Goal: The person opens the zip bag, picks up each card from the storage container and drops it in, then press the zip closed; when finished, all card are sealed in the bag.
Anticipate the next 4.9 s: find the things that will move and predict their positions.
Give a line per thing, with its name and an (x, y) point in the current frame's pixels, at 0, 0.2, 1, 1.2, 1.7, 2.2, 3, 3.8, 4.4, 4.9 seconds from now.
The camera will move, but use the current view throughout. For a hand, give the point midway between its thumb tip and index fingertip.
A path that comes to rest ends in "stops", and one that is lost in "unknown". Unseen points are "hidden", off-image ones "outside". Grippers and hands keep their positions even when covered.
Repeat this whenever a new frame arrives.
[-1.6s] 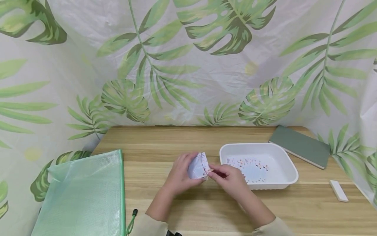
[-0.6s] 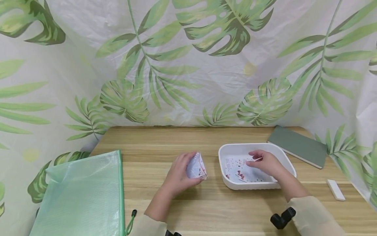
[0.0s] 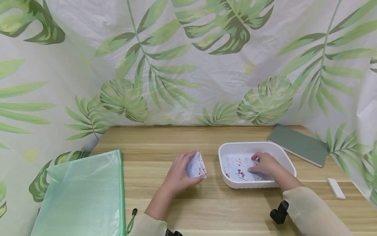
pale blue floral card: (250, 170) (250, 170) (246, 164) (248, 160) (238, 145) (219, 153) (216, 160) (213, 162) (198, 166) (194, 168)
right hand: (243, 165) (244, 165) (246, 154) (247, 150) (245, 143) (227, 152) (224, 157) (218, 159) (200, 166) (197, 166)

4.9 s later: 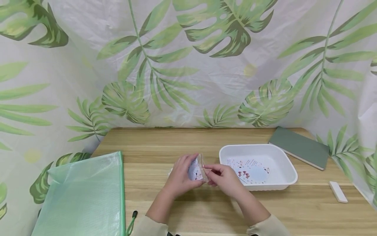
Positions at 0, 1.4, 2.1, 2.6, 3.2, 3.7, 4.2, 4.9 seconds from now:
pale blue floral card: (255, 174) (254, 174) (256, 167) (251, 153) (224, 159) (217, 163) (215, 164) (207, 168)
right hand: (198, 168) (251, 167) (255, 155) (255, 147) (233, 153) (225, 156) (223, 157) (211, 161)

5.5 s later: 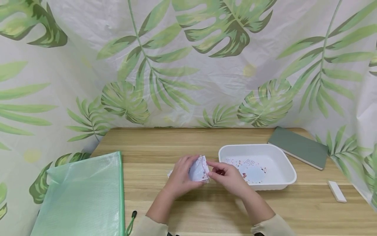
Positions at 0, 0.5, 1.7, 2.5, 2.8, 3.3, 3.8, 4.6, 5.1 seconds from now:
pale blue floral card: (254, 174) (254, 174) (252, 173) (256, 164) (246, 154) (222, 158) (217, 164) (216, 167) (211, 169)
right hand: (200, 168) (196, 169) (249, 167) (256, 156) (253, 149) (229, 154) (225, 158) (223, 160) (217, 161)

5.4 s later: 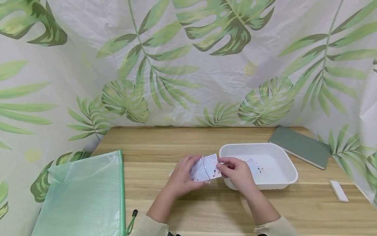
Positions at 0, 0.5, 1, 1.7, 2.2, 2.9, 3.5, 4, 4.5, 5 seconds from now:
pale blue floral card: (205, 168) (200, 169) (197, 171) (197, 171) (197, 170) (196, 170) (196, 170) (195, 169) hidden hidden
pale blue floral card: (253, 167) (253, 167) (253, 167) (253, 167) (247, 170) (246, 165) (235, 155) (217, 159) (215, 164) (208, 168)
right hand: (210, 163) (204, 167) (197, 168) (238, 154) (245, 164) (246, 154) (242, 146) (225, 152) (222, 155) (213, 159)

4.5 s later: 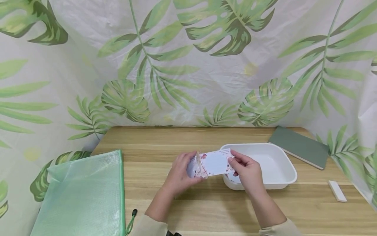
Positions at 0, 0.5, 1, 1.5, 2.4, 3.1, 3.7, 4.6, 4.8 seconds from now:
pale blue floral card: (216, 163) (209, 167) (202, 168) (199, 172) (197, 170) (196, 170) (196, 169) hidden hidden
pale blue floral card: (236, 167) (236, 167) (236, 167) (236, 167) (235, 170) (235, 170) (238, 162) (215, 158) (214, 158)
right hand: (222, 155) (213, 159) (206, 166) (200, 171) (227, 164) (230, 167) (240, 151) (222, 155) (221, 156)

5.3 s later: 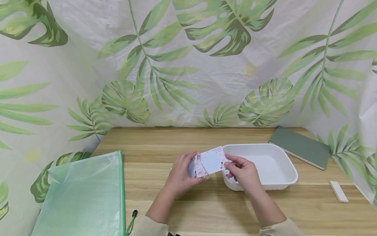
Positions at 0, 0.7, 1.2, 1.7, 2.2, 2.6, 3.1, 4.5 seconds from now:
pale blue floral card: (210, 162) (202, 165) (197, 168) stops
pale blue floral card: hidden (236, 167) (236, 167) (236, 167) (236, 167) (235, 170) (237, 170) (220, 156)
right hand: (217, 159) (209, 165) (200, 169) (202, 164) (227, 155) (229, 164) (233, 163) (228, 154)

